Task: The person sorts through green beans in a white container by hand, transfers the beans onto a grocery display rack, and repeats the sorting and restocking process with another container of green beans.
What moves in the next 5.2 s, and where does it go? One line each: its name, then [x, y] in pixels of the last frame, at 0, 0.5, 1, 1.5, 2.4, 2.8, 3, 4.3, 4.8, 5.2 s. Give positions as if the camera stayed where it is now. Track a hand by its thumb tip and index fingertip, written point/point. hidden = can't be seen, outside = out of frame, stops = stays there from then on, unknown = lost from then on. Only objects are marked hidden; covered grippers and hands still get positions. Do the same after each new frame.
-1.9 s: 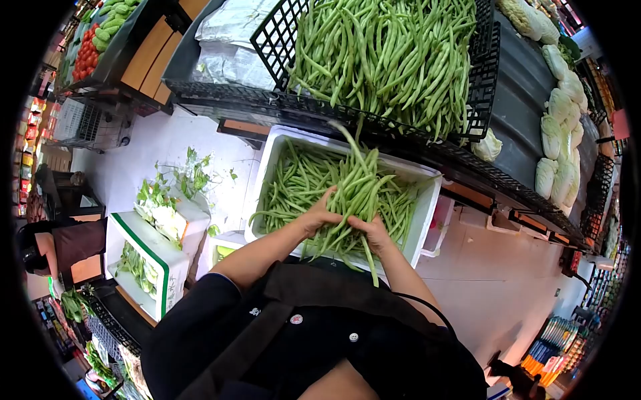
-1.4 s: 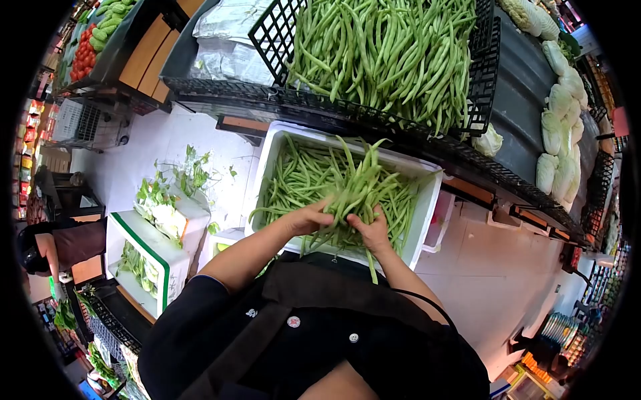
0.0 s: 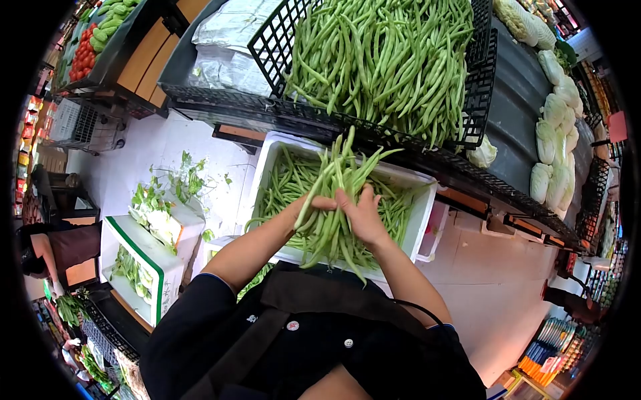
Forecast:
bunch of green beans: [338, 200] [339, 216] [333, 227] [341, 228] [342, 199] [335, 218] [341, 202] hidden hidden hidden
left hand: [337, 205]/[348, 179] [328, 221]/[353, 206] [326, 227]/[358, 215] [335, 210]/[344, 215] [353, 231]/[350, 187] [338, 238]/[340, 196] [348, 227]/[343, 192] outside [302, 184]/[283, 167] [313, 182]/[315, 173]
right hand: [345, 184]/[357, 177] [352, 159]/[340, 163] [441, 86]/[435, 107] [365, 178]/[350, 194] [334, 234]/[359, 189] [324, 240]/[345, 198] [331, 228]/[349, 192] outside/[466, 1] [370, 255]/[384, 236] [348, 197]/[350, 184]

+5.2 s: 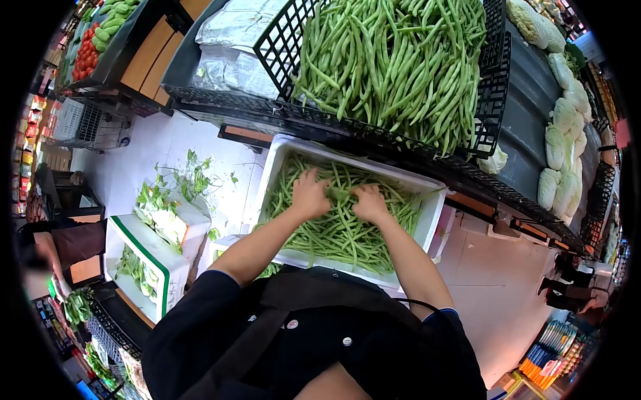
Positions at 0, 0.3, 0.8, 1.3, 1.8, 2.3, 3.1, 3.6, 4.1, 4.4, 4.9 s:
bunch of green beans: hidden hidden hidden hidden hidden hidden [360, 213] [359, 215] [363, 211] [352, 227] [356, 201]
left hand: [321, 187]/[323, 178] [332, 156]/[335, 151] [325, 183]/[323, 176] [289, 238]/[295, 211] [312, 210]/[329, 171] [313, 213]/[332, 184] [299, 239]/[315, 211] [320, 239]/[332, 217] [345, 253]/[360, 221] [348, 257]/[357, 220] [353, 243]/[362, 201]
right hand: [356, 202]/[358, 189] [409, 194]/[411, 201] [403, 202]/[409, 199] [346, 250]/[372, 210] [360, 247]/[370, 220] [374, 252]/[379, 227] [408, 248]/[408, 222] [397, 234]/[395, 226] [343, 257]/[374, 205] [336, 253]/[365, 215] [322, 245]/[365, 209]

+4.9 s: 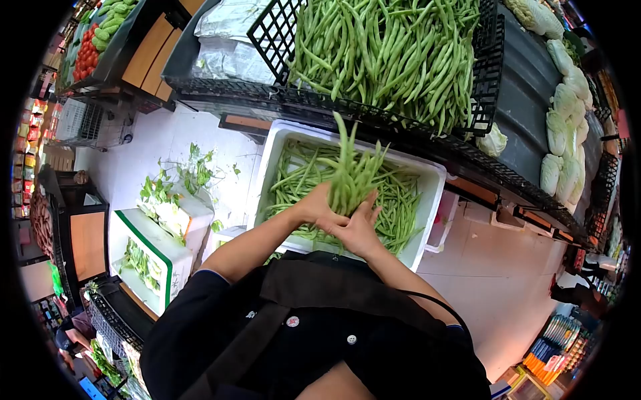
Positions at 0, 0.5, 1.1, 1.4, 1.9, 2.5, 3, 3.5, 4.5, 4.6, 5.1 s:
bunch of green beans: [353, 180] [346, 206] [346, 206] [331, 205] [350, 181] [361, 183] [428, 96] [464, 5] hidden hidden hidden
left hand: [350, 222]/[358, 180] [322, 217]/[365, 208] [319, 221]/[367, 211] [314, 212]/[359, 198] [352, 215]/[354, 182] [356, 221]/[360, 170] [454, 97]/[447, 70] outside [308, 149]/[309, 139] [301, 183]/[293, 161] [317, 180]/[320, 153]
right hand: [318, 225]/[362, 189] [386, 156]/[354, 160] [446, 97]/[418, 104] [464, 96]/[445, 118] [332, 201]/[363, 165] [336, 198]/[368, 174] [437, 63]/[426, 62] outside [403, 207]/[412, 195] [391, 225]/[407, 206] [360, 196]/[381, 162]

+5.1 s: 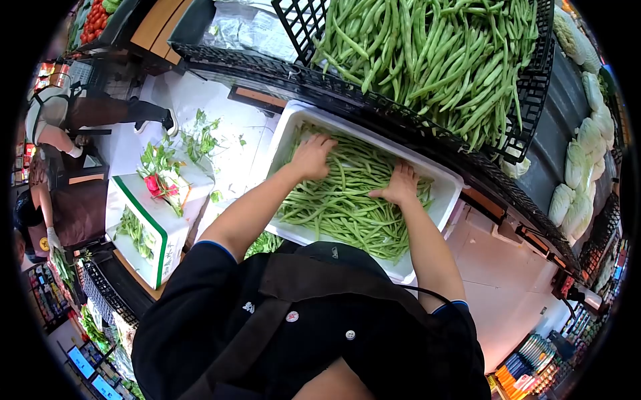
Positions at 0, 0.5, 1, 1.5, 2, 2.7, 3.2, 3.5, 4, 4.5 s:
bunch of green beans: hidden hidden [358, 182] [373, 182] [363, 178] [365, 196] [376, 172] [362, 182] [343, 196] [368, 166]
left hand: [328, 172]/[336, 142] [332, 189]/[344, 140] [337, 190]/[343, 151] [322, 191]/[327, 161] [355, 222]/[365, 190] [359, 214]/[370, 177] [368, 219]/[381, 171] [362, 214]/[375, 180] [331, 195]/[355, 185] [373, 205]/[385, 172]
right hand: [372, 195]/[399, 161] [374, 209]/[390, 168] [387, 203]/[392, 179] [411, 217]/[427, 187] [349, 209]/[375, 170] [343, 220]/[380, 175] [354, 183]/[383, 167] [357, 189]/[374, 174] [380, 225]/[383, 187] [361, 214]/[401, 176]

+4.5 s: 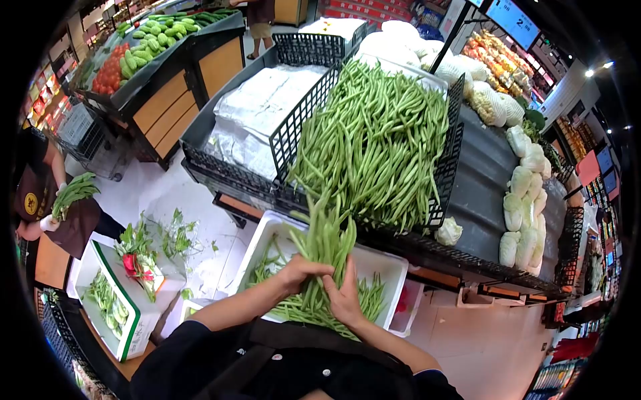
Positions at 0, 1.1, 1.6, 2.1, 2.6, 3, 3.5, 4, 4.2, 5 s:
white foam box: [320, 283] [320, 283] [320, 283] [320, 283] [320, 283] [320, 278] [296, 282] [160, 270] [138, 227] [212, 108]
left hand: [331, 269]/[338, 250] [307, 191]/[314, 186] [287, 311]/[300, 277] [295, 311]/[308, 280] [296, 308]/[313, 284] [258, 286]/[252, 256] [215, 308]/[206, 285] [116, 348]/[109, 330] [99, 326]/[93, 310] [175, 146]/[158, 141]
right hand: [324, 274]/[349, 251] [367, 243]/[371, 235] [317, 321]/[330, 285] [319, 319]/[326, 286] [327, 313]/[328, 292] [372, 310]/[395, 295] [363, 333]/[369, 321] [241, 270]/[244, 253] [208, 162]/[218, 150] [247, 119]/[222, 92]

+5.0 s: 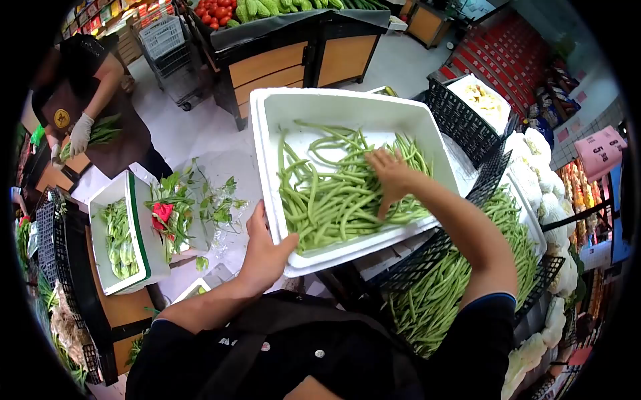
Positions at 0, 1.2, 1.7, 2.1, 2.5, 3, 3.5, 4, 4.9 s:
white foam box: [351, 178] [364, 176] stops
bunch of green beans: hidden [383, 151] [539, 165] [553, 257] [527, 257] hidden hidden hidden hidden
bunch of green beans: hidden hidden hidden hidden hidden hidden hidden [400, 180] [537, 187]
left hand: [291, 239]/[264, 202] [341, 137]/[342, 130] [545, 133]/[539, 135] [563, 227]/[560, 229] [559, 234]/[554, 230] [374, 171]/[359, 135] [367, 218]/[362, 163] [367, 213]/[381, 172] [542, 188]/[541, 176]
right hand: [382, 215]/[368, 152] [424, 167]/[417, 146] [545, 159]/[545, 142] [561, 238]/[562, 237] [544, 243]/[541, 250] [480, 199]/[481, 190] [402, 181]/[423, 169] [410, 179]/[416, 175] [539, 190]/[535, 185]

